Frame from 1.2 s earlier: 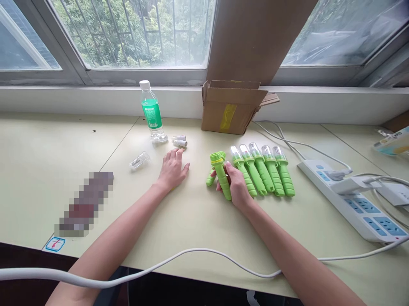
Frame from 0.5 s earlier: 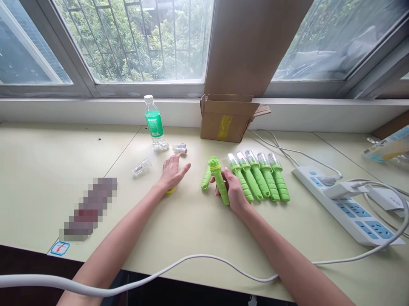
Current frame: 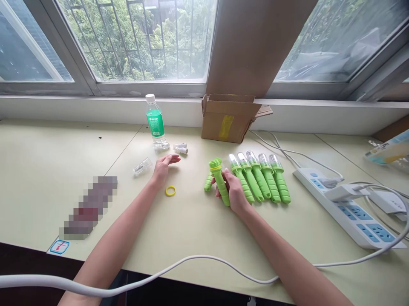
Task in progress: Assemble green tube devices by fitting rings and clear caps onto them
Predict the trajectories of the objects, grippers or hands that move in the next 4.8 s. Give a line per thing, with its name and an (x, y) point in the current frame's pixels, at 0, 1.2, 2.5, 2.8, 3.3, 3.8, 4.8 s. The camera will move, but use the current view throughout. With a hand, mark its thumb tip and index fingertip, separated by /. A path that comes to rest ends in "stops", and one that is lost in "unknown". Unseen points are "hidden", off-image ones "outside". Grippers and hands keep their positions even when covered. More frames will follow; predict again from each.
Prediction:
green tube with yellow ring: (220, 182) (218, 184) (209, 183) (210, 183) (210, 183) (208, 186) (209, 181)
white tip insert: (181, 150) (180, 151) (193, 167) (193, 167) (195, 168) (194, 173) (194, 167)
left hand: (172, 155)/(179, 157) (186, 153)/(176, 148) (192, 175)/(191, 159) (193, 177)/(192, 159) (193, 174)/(195, 161) (192, 168)/(187, 159) (179, 161)/(185, 157)
right hand: (227, 171)/(213, 182) (223, 171)/(214, 186) (206, 185)/(205, 188) (207, 186)/(205, 186) (207, 187)/(206, 186) (205, 191)/(207, 184) (208, 187)/(205, 180)

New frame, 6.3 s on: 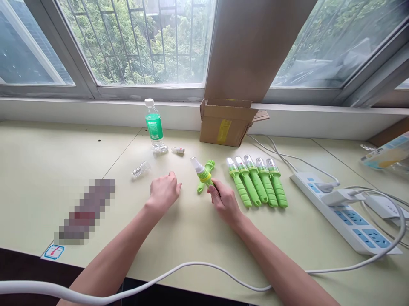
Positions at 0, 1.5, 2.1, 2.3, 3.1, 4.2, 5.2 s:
white tip insert: (197, 165) (200, 164) (202, 165) (202, 165) (190, 172) (187, 176) (188, 177)
clear plastic cap: (141, 171) (141, 171) (136, 173) (139, 170) (158, 156) (173, 160) (181, 173)
left hand: (180, 185)/(174, 184) (177, 181)/(184, 175) (159, 171)/(158, 159) (148, 174)/(148, 160) (168, 156)/(163, 153) (172, 159)/(170, 159) (188, 170)/(185, 167)

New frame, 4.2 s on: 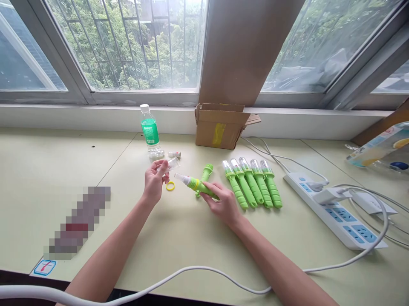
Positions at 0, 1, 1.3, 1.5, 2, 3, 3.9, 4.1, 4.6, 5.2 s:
clear plastic cap: (169, 165) (177, 177) (177, 175) (178, 175) (178, 174) (178, 176) (181, 177) stops
left hand: (168, 164)/(167, 163) (185, 174)/(182, 171) (184, 174)/(178, 168) (184, 174)/(177, 168) (183, 174)/(177, 168) (181, 172)/(176, 168) (177, 169)/(178, 170) (179, 170)/(179, 172) (180, 173)/(179, 168) (180, 171)/(182, 175)

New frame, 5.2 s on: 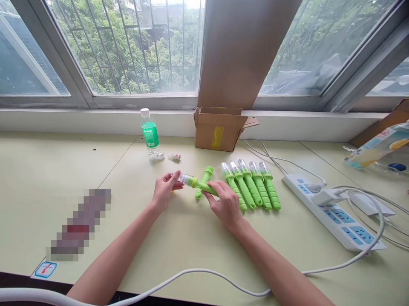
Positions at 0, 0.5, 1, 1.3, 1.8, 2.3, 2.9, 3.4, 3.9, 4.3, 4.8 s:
green tube with yellow ring: (204, 187) (203, 189) (201, 190) (203, 189) (203, 187) (201, 190) (204, 195) (204, 188) (201, 190) (199, 192) (204, 189)
right hand: (206, 191)/(207, 186) (204, 194)/(205, 191) (204, 193)/(203, 200) (203, 194)/(203, 189) (206, 191)/(205, 186) (200, 196)/(200, 196) (204, 192)/(202, 203) (205, 193)/(205, 185) (201, 196)/(199, 192) (202, 193)/(205, 204) (202, 194)/(200, 189)

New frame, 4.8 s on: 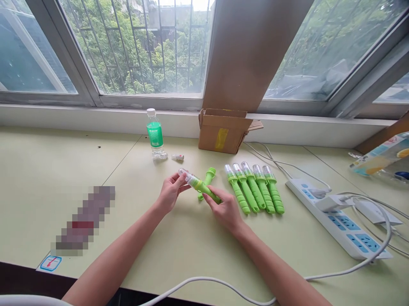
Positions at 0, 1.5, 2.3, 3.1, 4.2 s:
green tube with yellow ring: (206, 190) (207, 190) (209, 202) (206, 194) (218, 178)
white tip insert: (190, 179) (192, 179) (189, 183) (189, 182) (212, 161)
clear plastic cap: (186, 176) (187, 176) (184, 178) (184, 177) (211, 158)
left hand: (186, 175)/(190, 174) (188, 177)/(191, 174) (187, 177)/(189, 177) (188, 177)/(190, 178) (204, 203)/(210, 193)
right hand: (205, 195)/(202, 190) (208, 195)/(208, 185) (204, 196)/(201, 205) (203, 199)/(201, 191) (219, 190)/(220, 175)

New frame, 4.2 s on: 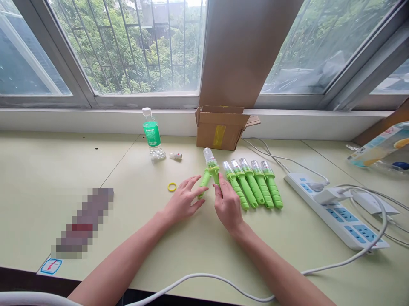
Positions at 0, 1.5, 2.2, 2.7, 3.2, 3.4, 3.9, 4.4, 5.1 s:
green tube with yellow ring: (215, 175) (220, 181) (227, 189) stops
green tube: (205, 180) (191, 179) (192, 178) (207, 167) (221, 182) (217, 186) (223, 185) (217, 181) (210, 180)
white tip insert: (210, 159) (217, 170) stops
clear plastic cap: (208, 156) (216, 168) stops
left hand: (203, 200)/(209, 190) (200, 199)/(203, 192) (198, 197)/(201, 191) (198, 194)/(205, 190) (199, 201)/(205, 202) (198, 197)/(203, 198) (198, 199)/(199, 201) (197, 199)/(200, 200) (194, 197)/(199, 196)
right hand: (218, 187)/(219, 172) (223, 196)/(218, 180) (205, 196)/(201, 184) (208, 196)/(206, 175) (211, 193)/(205, 180) (210, 194)/(203, 183) (208, 196)/(205, 177) (210, 195)/(199, 182) (209, 198)/(195, 185)

